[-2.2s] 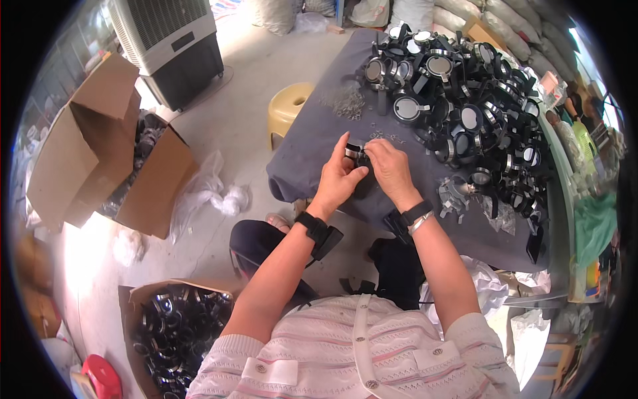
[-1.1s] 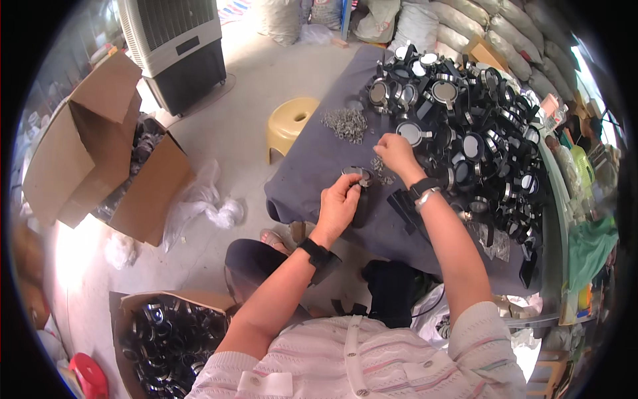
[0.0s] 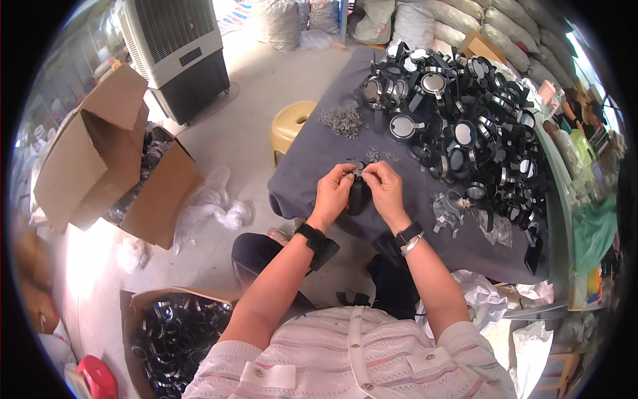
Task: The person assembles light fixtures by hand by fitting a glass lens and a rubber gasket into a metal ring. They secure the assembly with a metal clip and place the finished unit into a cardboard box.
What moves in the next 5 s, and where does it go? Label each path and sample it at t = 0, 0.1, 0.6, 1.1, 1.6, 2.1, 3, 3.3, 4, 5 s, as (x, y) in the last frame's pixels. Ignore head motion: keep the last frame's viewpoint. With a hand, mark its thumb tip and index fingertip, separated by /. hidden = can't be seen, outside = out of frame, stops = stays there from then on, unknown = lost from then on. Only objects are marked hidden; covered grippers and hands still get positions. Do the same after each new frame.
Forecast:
right hand: (365, 175)/(367, 173) (365, 175)/(367, 174) (364, 174)/(367, 173) (373, 182)/(374, 179) (469, 203)/(468, 200) (450, 198)/(449, 197) (447, 195)/(446, 194) (375, 182)/(376, 182) (364, 175)/(363, 175) (398, 181)/(402, 176)

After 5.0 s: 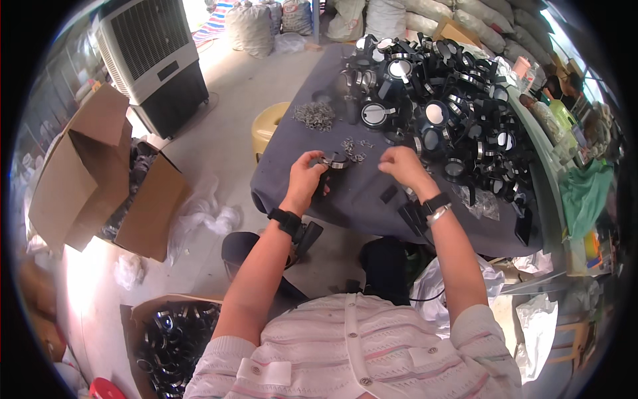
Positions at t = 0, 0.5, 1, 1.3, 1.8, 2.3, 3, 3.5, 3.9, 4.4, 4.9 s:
small flat black tool: (389, 194) (384, 198) (343, 170) (336, 165) (327, 157) (333, 162) (333, 159) (338, 164) (336, 167) (335, 168) (354, 183)
right hand: (375, 167)/(379, 162) (389, 200)/(386, 189) (342, 173)/(343, 165) (341, 172)/(340, 163) (337, 162)/(338, 156) (340, 167)/(341, 162) (338, 164)/(340, 160) (340, 171)/(340, 163) (347, 169)/(349, 163) (348, 172)/(349, 166) (360, 188)/(364, 181)

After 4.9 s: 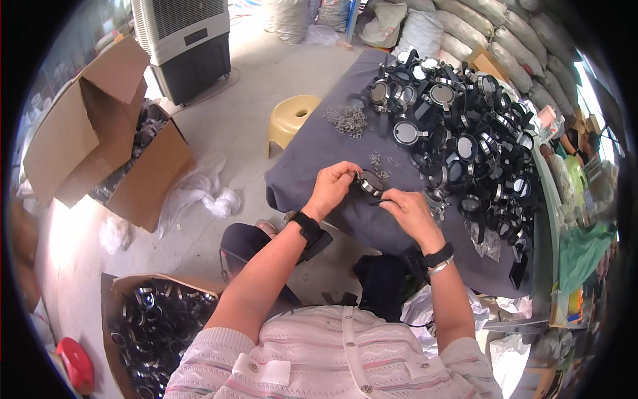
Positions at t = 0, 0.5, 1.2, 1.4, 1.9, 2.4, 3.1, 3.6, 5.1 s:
round steel-rimmed lid with black handle: (369, 185) (371, 185) (366, 181) (367, 186) (368, 186) (360, 184) (394, 161) (405, 106) hidden
small flat black tool: (382, 202) (388, 211) (373, 186) (370, 183) (372, 179) (363, 174) (393, 206) (393, 209) (402, 202)
left hand: (352, 174)/(359, 175) (355, 177)/(355, 178) (358, 178)/(356, 178) (358, 179)/(355, 180) (359, 190)/(352, 180) (353, 187)/(345, 181) (389, 145)/(379, 149) (406, 112)/(399, 97) (172, 288)/(167, 287)
right hand: (383, 206)/(388, 201) (390, 210)/(392, 201) (369, 188)/(373, 182) (368, 187)/(371, 179) (368, 185)/(371, 175) (358, 180)/(361, 176) (385, 202)/(390, 205) (384, 207)/(390, 209) (396, 206)/(399, 197)

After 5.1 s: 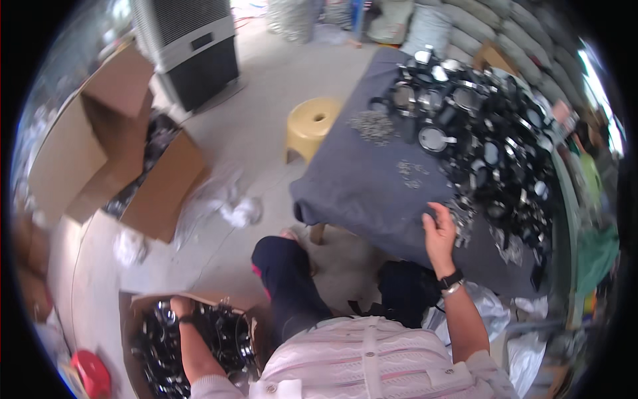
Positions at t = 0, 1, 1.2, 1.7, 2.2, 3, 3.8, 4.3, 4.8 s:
round steel-rimmed lid with black handle: hidden (363, 147) (367, 170) (370, 169) (369, 171) (357, 178) (373, 180) stops
left hand: (185, 302)/(180, 301) (315, 144)/(309, 142) (335, 182)/(335, 177) (350, 181)/(344, 189) (353, 185)/(360, 165) (361, 191)/(359, 170) (379, 195)/(367, 159) (380, 194)/(377, 172) (370, 182)/(373, 175)
right hand: (421, 214)/(424, 205) (465, 210)/(464, 207) (461, 215)/(462, 211) (461, 214)/(461, 212) (464, 239)/(467, 238) (460, 247)/(462, 244) (387, 178)/(388, 173) (387, 184)/(386, 178) (390, 178)/(391, 177)

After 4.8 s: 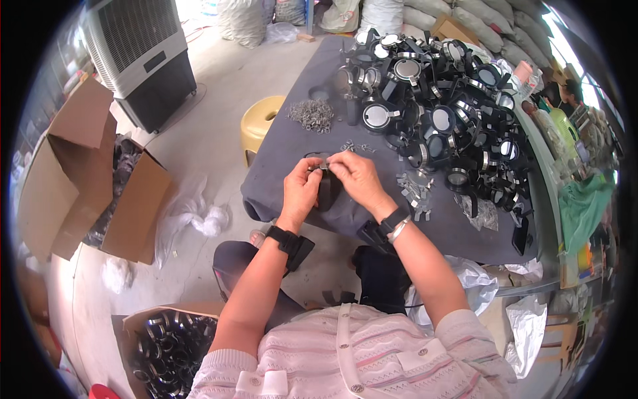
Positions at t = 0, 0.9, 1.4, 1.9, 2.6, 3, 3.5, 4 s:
left hand: (319, 170)/(321, 163) (306, 173)/(310, 165) (321, 169)/(324, 161) stops
right hand: (336, 163)/(337, 162) (359, 153)/(359, 154) (372, 149)/(373, 148) (359, 147)/(359, 147) (359, 148)/(358, 148) (360, 153)/(360, 154) (368, 153)/(368, 148) (351, 144)/(351, 138)

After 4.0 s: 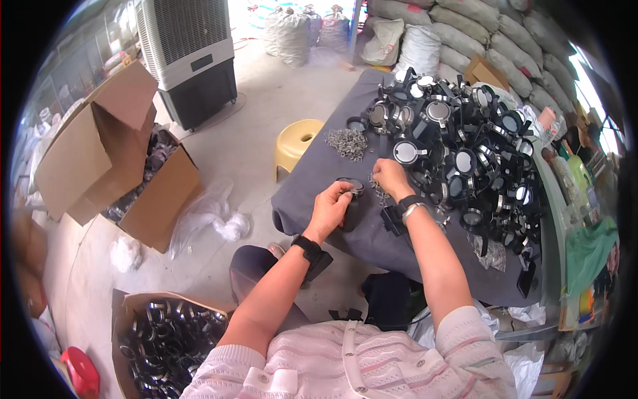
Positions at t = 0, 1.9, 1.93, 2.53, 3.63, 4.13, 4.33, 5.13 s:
round steel-rimmed lid with black handle: (351, 190) (350, 186) (351, 185) (346, 187) (342, 190) (351, 189) (351, 191) (338, 187)
left hand: (349, 193)/(353, 189) (343, 189)/(348, 184) (343, 189)/(349, 184) (339, 190)/(345, 186) (334, 193)/(340, 189) (345, 189)/(349, 185) (345, 191)/(348, 187) (333, 192)/(338, 188)
right hand: (378, 174)/(378, 169) (445, 215)/(444, 215) (457, 219)/(456, 220) (460, 233)/(459, 233) (405, 205)/(406, 206) (361, 191)/(360, 192) (359, 191)/(358, 192) (343, 191)/(348, 190)

